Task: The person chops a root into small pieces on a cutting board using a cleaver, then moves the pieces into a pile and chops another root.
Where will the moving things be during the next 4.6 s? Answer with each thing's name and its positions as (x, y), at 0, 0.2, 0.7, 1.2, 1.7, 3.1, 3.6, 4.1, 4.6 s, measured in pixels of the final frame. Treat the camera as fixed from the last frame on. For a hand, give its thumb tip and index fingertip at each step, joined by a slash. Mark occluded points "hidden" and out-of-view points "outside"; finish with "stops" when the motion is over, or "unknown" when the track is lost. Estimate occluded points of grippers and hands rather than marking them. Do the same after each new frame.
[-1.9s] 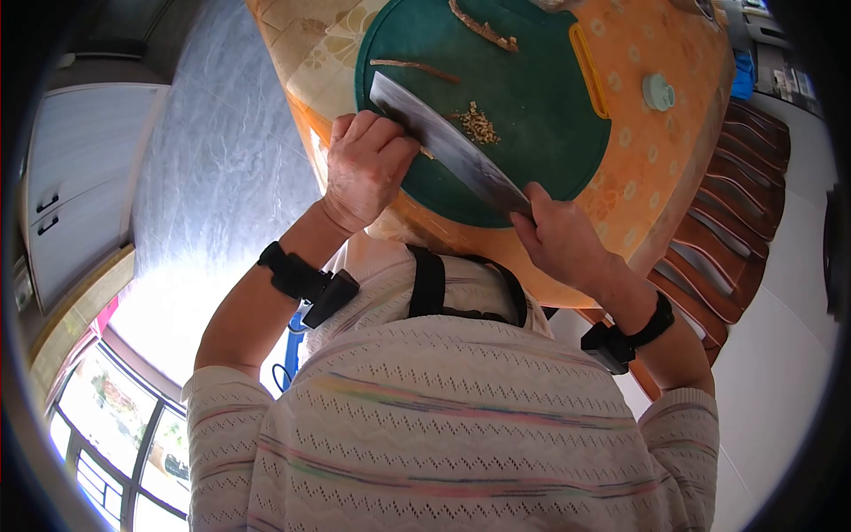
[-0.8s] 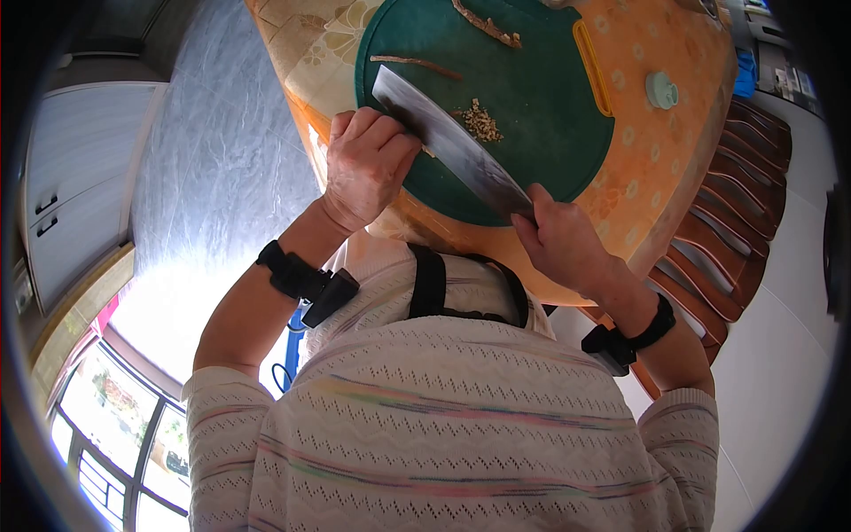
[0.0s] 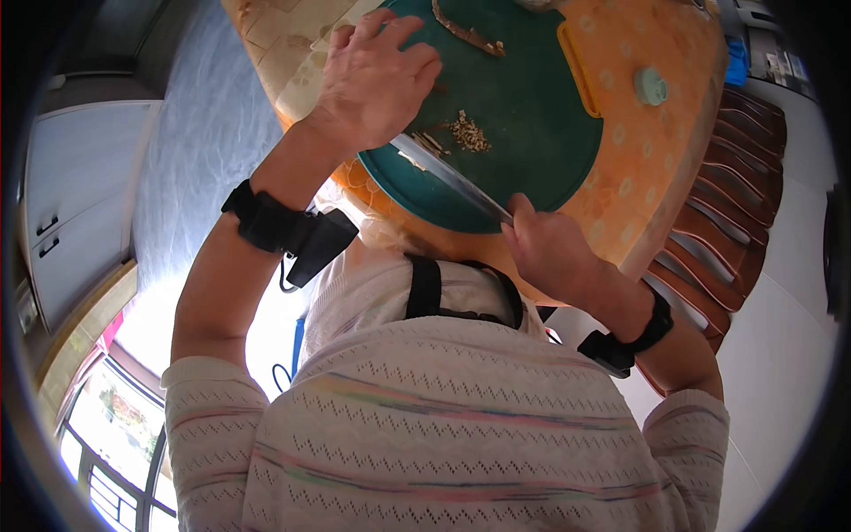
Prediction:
steel cleaver: (443, 172) (446, 178) (444, 162) (446, 147) (451, 144) (443, 164) (441, 176) (442, 159) (442, 146)
left hand: (429, 66)/(430, 53) (419, 68)/(419, 60) (412, 44)/(417, 30) (404, 165)/(412, 157) (408, 161)/(415, 150) (461, 60)/(462, 39) (442, 61)/(453, 48) (442, 44)/(450, 29) (403, 171)/(413, 161)
right hand: (511, 231)/(520, 223) (509, 240)/(517, 228) (509, 220)/(519, 210) (511, 214)/(523, 202) (517, 213)/(530, 206) (503, 227)/(514, 222) (497, 246)/(506, 231) (500, 226)/(512, 217) (503, 219)/(517, 212)

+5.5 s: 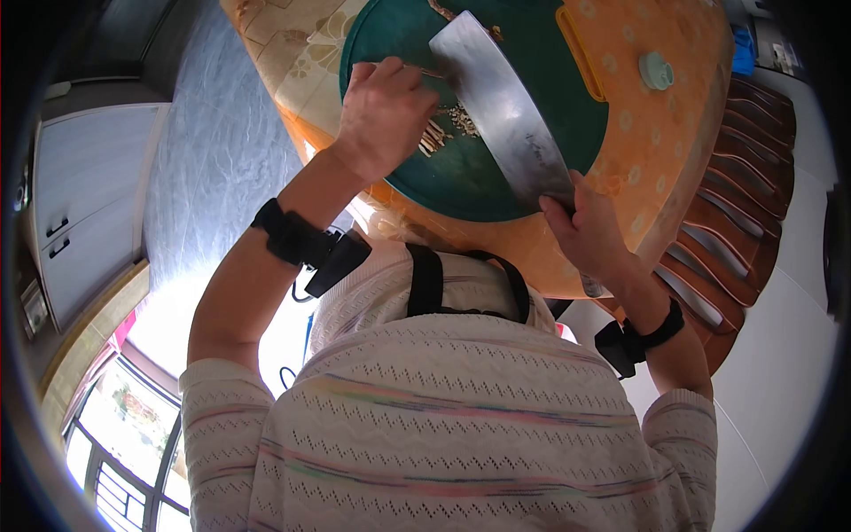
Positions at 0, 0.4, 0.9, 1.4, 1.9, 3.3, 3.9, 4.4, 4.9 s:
steel cleaver: (504, 109) (506, 108) (488, 110) (477, 109) (453, 126) (450, 167) (437, 139) (453, 128) (462, 129)
short bunch of split root strips: (431, 137) (435, 140) (430, 136) (424, 137) (418, 142) (428, 131) (416, 146) (425, 141) (434, 131)
left hand: (426, 110)/(432, 106) (431, 110)/(435, 108) (408, 156)/(416, 153) (406, 148)/(407, 137) (397, 152)/(407, 142) (426, 56)/(441, 46) (384, 139)/(398, 129) (401, 155)/(415, 147) (357, 121)/(370, 110)
right hand: (544, 201)/(557, 193) (545, 199)/(560, 191) (535, 200)/(550, 193) (529, 200)/(546, 195) (514, 206)/(532, 200) (505, 221)/(516, 213) (510, 204)/(522, 195) (525, 201)/(540, 193) (544, 208)/(556, 202)

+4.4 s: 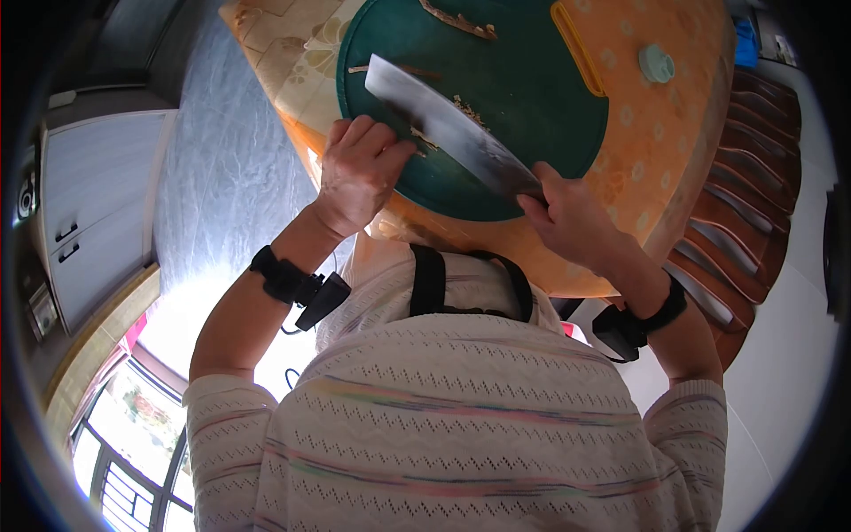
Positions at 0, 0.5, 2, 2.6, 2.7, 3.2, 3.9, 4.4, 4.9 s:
steel cleaver: (448, 128) (457, 128) (484, 126) (486, 121) (483, 124) (467, 120) (469, 116) (464, 118) (432, 130)
short bunch of split root strips: (420, 142) (429, 132) (446, 137) (448, 132) (447, 136) (448, 132) (449, 131) (448, 131) hidden
left hand: (398, 157)/(411, 148) (353, 124)/(365, 113) (433, 145)/(437, 137) (442, 144)/(439, 132) (441, 144)/(438, 134) (438, 142)/(438, 130) (441, 143)/(445, 133) (438, 140)/(445, 131) (440, 143)/(446, 138)
right hand: (523, 199)/(537, 191) (542, 206)/(555, 200) (540, 197)/(550, 194) (540, 181)/(550, 177) (539, 183)/(550, 178) (536, 184)/(551, 182) (540, 181)/(554, 179) (539, 185)/(554, 183) (528, 190)/(530, 183)

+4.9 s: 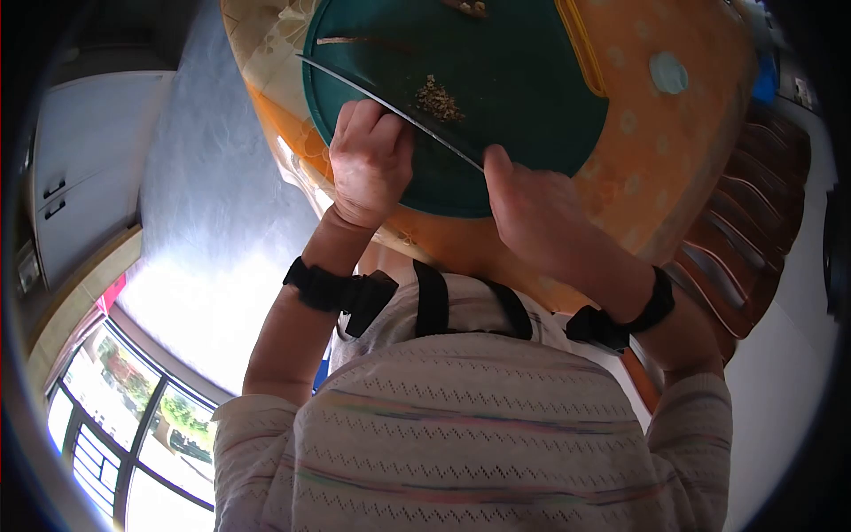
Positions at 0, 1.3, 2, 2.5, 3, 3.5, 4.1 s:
steel cleaver: (395, 110) (412, 98) (405, 98) (393, 109) (395, 95) (385, 101) (415, 99)
right hand: (497, 188)/(499, 180) (519, 188)/(518, 175) (506, 180)/(508, 168) (502, 182)/(502, 172) (499, 169)/(500, 161) (492, 179)/(493, 169) (503, 178)/(515, 169)

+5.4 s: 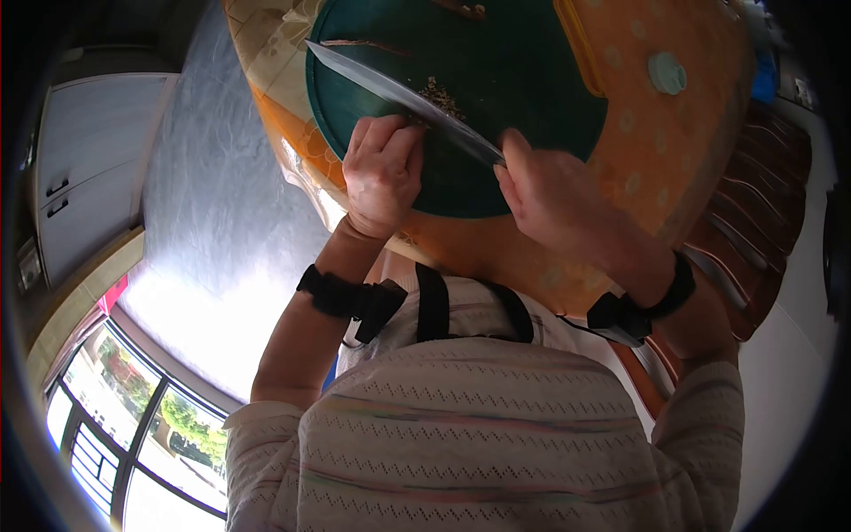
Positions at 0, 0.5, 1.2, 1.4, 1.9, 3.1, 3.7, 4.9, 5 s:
steel cleaver: (406, 98) (390, 98) (420, 109) (413, 111) (423, 111) (412, 111) (403, 100) stops
right hand: (508, 175)/(514, 165) (490, 181)/(489, 165) (508, 188)/(526, 183) (517, 196)/(519, 186) (518, 191)/(520, 183) (509, 186)/(521, 181) (505, 175)/(507, 164) (496, 175)/(514, 170) (500, 177)/(514, 172)

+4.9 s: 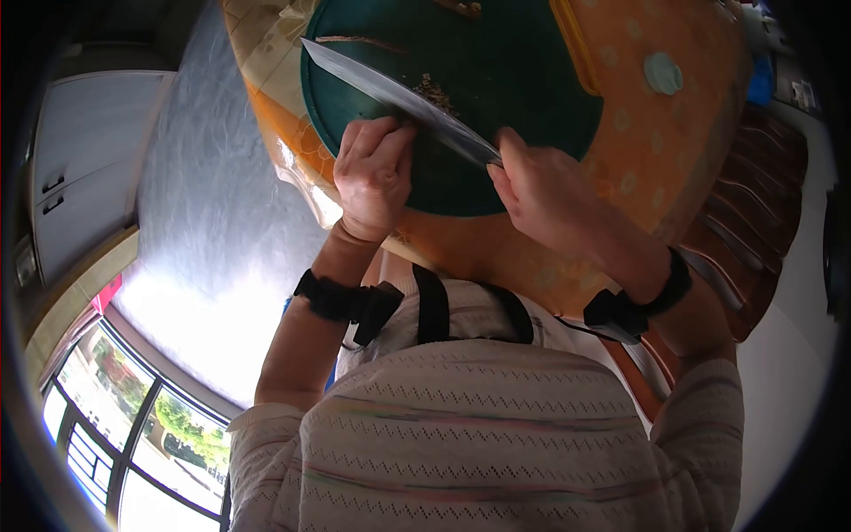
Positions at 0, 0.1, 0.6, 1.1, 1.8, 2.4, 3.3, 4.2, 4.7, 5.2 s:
steel cleaver: (400, 98) (400, 99) (385, 100) (399, 92) (387, 90) (376, 94) (379, 92) (388, 99) (392, 104) (367, 114)
right hand: (491, 172)/(510, 167) (495, 174)/(509, 169) (488, 177)/(491, 167) (497, 174)/(506, 165) (485, 167)/(489, 156) (473, 174)/(478, 160) (481, 172)/(484, 159) (482, 178)/(495, 170) (493, 183)/(499, 173) (474, 187)/(479, 181)

